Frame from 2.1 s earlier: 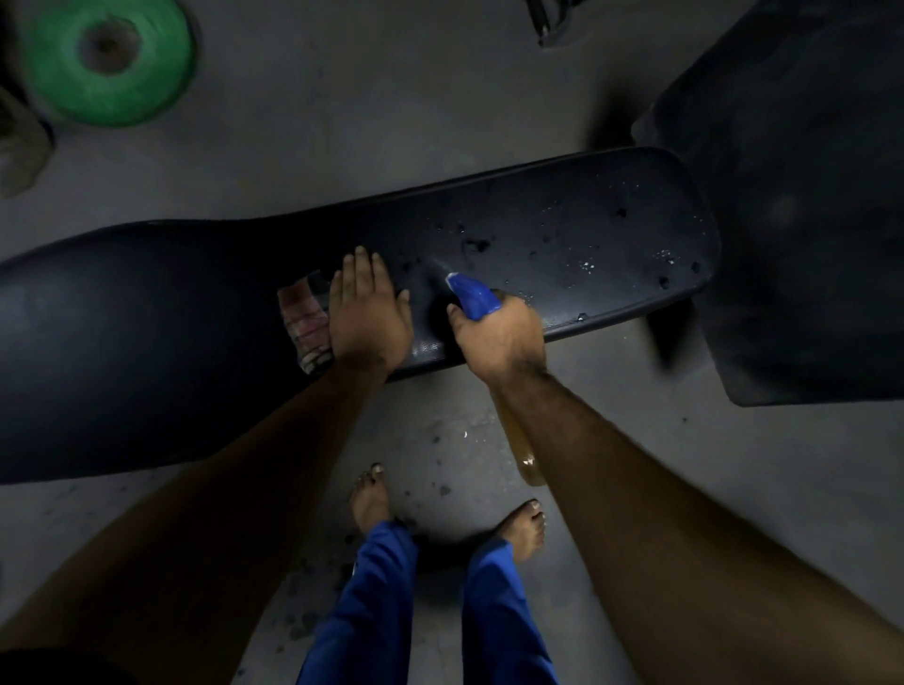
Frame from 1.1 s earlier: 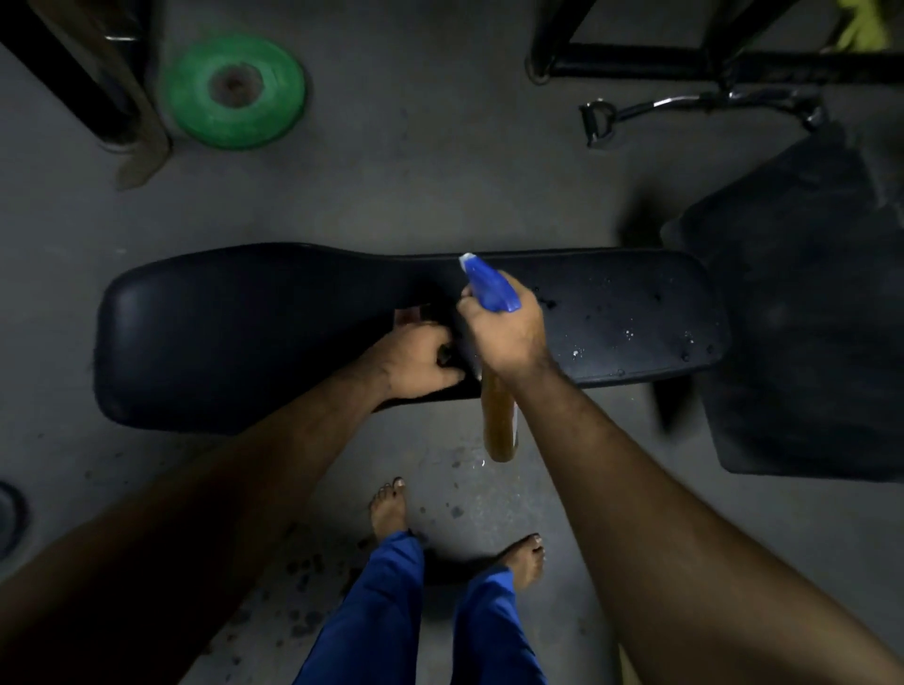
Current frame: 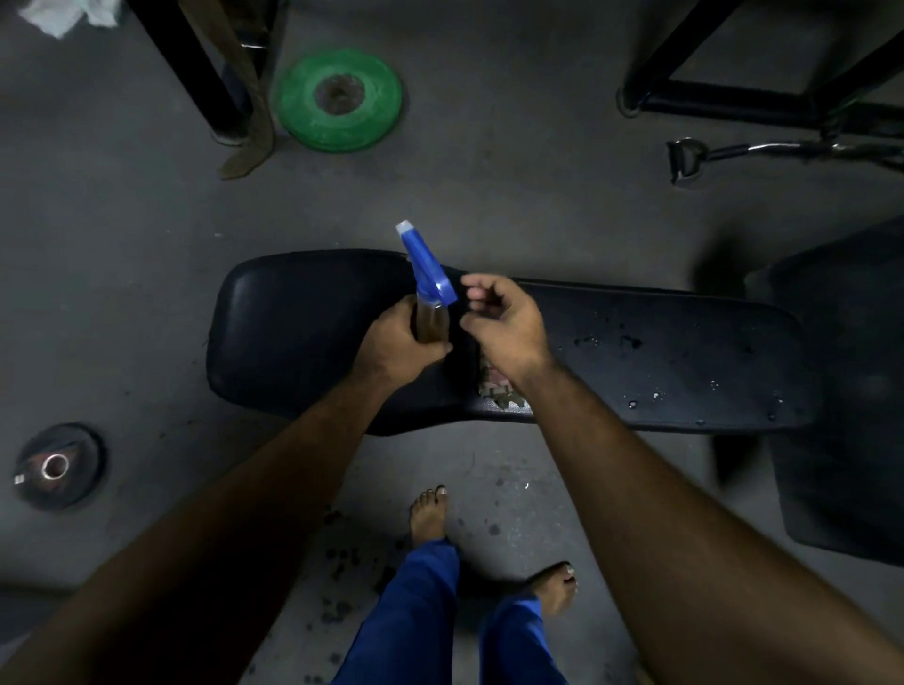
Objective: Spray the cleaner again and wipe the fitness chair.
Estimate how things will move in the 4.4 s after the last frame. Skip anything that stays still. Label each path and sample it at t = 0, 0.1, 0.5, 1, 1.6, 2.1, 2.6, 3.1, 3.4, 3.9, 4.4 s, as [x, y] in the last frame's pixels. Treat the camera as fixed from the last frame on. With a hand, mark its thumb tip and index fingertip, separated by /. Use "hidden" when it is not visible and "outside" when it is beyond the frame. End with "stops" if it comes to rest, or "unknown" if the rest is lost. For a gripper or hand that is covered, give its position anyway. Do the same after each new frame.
small folded reddish checked cloth: [500, 381] [500, 381] [502, 360] [526, 353] [513, 333] [528, 322] [541, 311] hidden hidden hidden [626, 338]
left hand: [453, 353]/[439, 317] [450, 363]/[425, 329] [468, 398]/[456, 390] [475, 389]/[473, 366] [476, 399]/[471, 363] [501, 369]/[491, 344] [502, 340]/[493, 319] [516, 350]/[511, 317] [550, 327]/[542, 301] [555, 323]/[545, 302] [582, 314]/[573, 292]
right hand: [460, 325]/[461, 286] [470, 341]/[472, 309] [499, 382]/[501, 365] [501, 378]/[504, 333] [500, 364]/[484, 332] [561, 323]/[568, 291] [531, 342]/[515, 311] [549, 326]/[552, 293] [589, 335]/[592, 309] [629, 314]/[626, 286] [611, 368]/[596, 331]

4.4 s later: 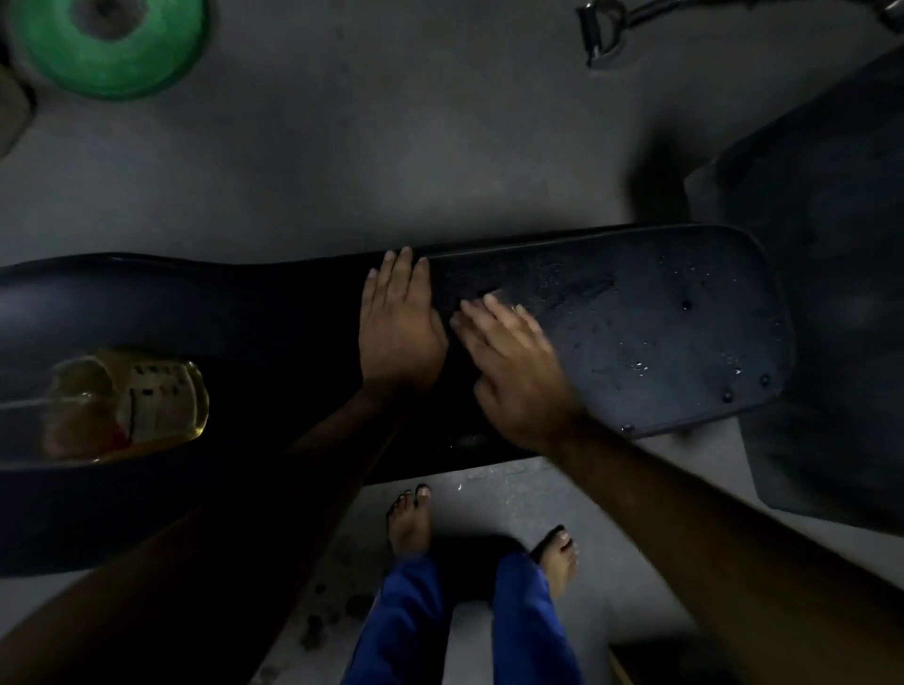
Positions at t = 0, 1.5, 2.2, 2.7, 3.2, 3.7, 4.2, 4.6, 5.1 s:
small folded reddish checked cloth: [494, 332] hidden [560, 396] [649, 262] [651, 263] [653, 265] [691, 265] [722, 265] [777, 277]
left hand: [422, 305]/[413, 265] [428, 348]/[436, 311] [512, 327]/[510, 296] [504, 312]/[494, 274] [526, 307]/[507, 269] [587, 294]/[566, 256] [640, 316]/[620, 279] [662, 321]/[643, 281] [666, 322]/[647, 280]
right hand: [482, 381]/[458, 321] [519, 416]/[534, 352] [545, 457]/[524, 390] [603, 276]/[611, 244] [620, 261]/[601, 230] [634, 310]/[612, 260] [709, 245]/[699, 219] [699, 301]/[679, 255] [770, 302]/[754, 261]

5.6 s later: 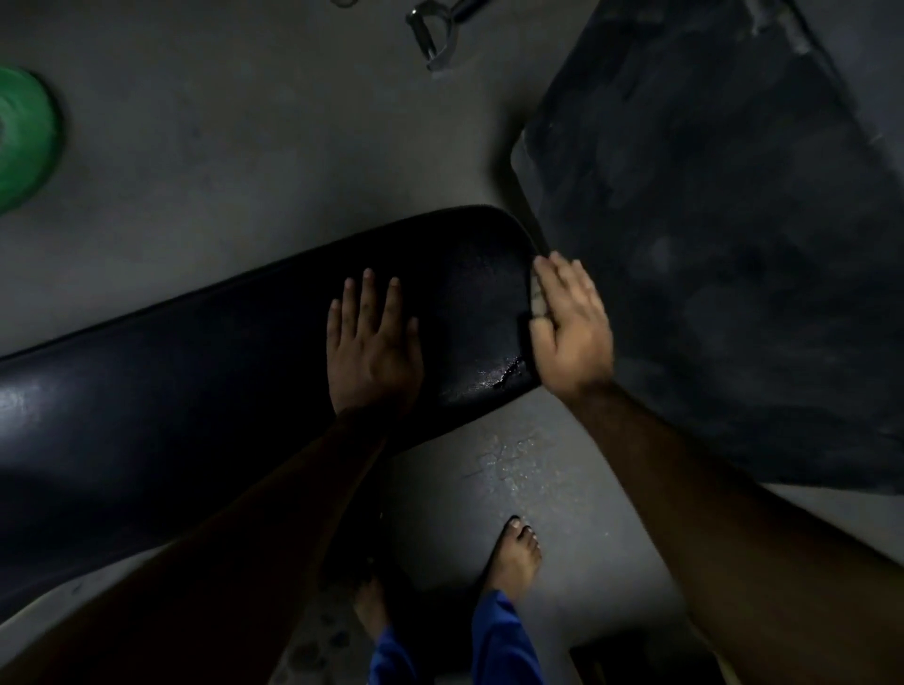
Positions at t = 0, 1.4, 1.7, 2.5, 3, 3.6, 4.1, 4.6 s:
small folded reddish checked cloth: [545, 294] hidden hidden [146, 438] [80, 436] [52, 453] outside outside
left hand: [408, 320]/[387, 282] [195, 417]/[169, 378] [169, 439]/[124, 407] [57, 523]/[36, 483] [23, 555]/[11, 510] outside outside outside
right hand: [535, 319]/[533, 266] [322, 361]/[348, 298] [273, 352]/[298, 290] [160, 491]/[119, 441] [65, 499]/[60, 420] [46, 487]/[36, 409] outside outside

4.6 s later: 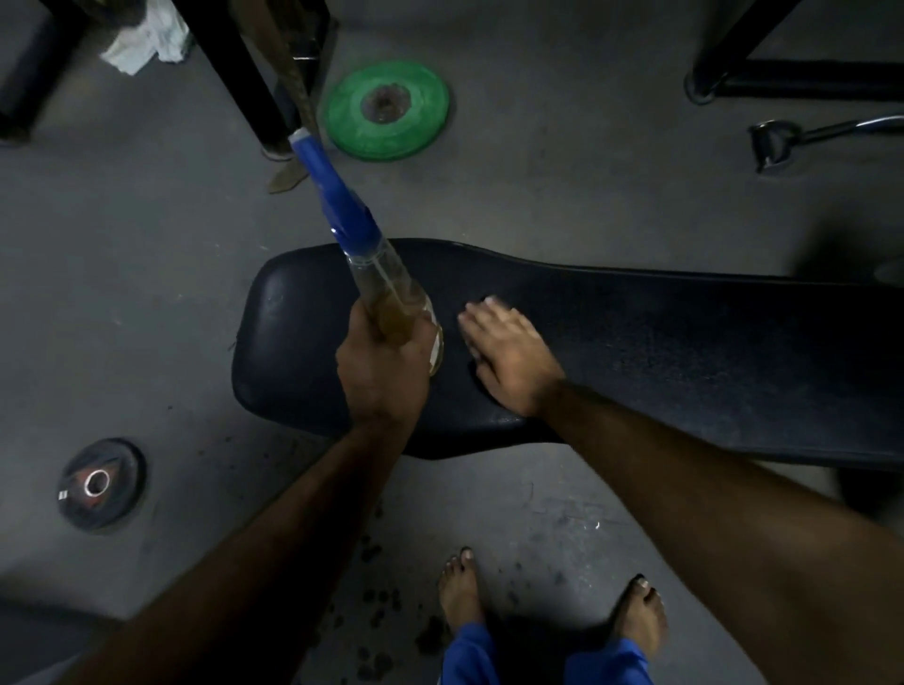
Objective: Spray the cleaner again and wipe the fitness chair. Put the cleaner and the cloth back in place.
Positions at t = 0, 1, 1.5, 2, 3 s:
spray bottle with blue nozzle: [371, 261] [450, 265] [619, 296] hidden hidden
small folded reddish checked cloth: [492, 331] [551, 406] [681, 534] outside hidden
left hand: [425, 313]/[394, 291] [493, 324]/[471, 301] [642, 384]/[601, 345] unknown
right hand: [481, 359]/[468, 309] [542, 441]/[530, 377] [675, 552]/[649, 512] outside unknown

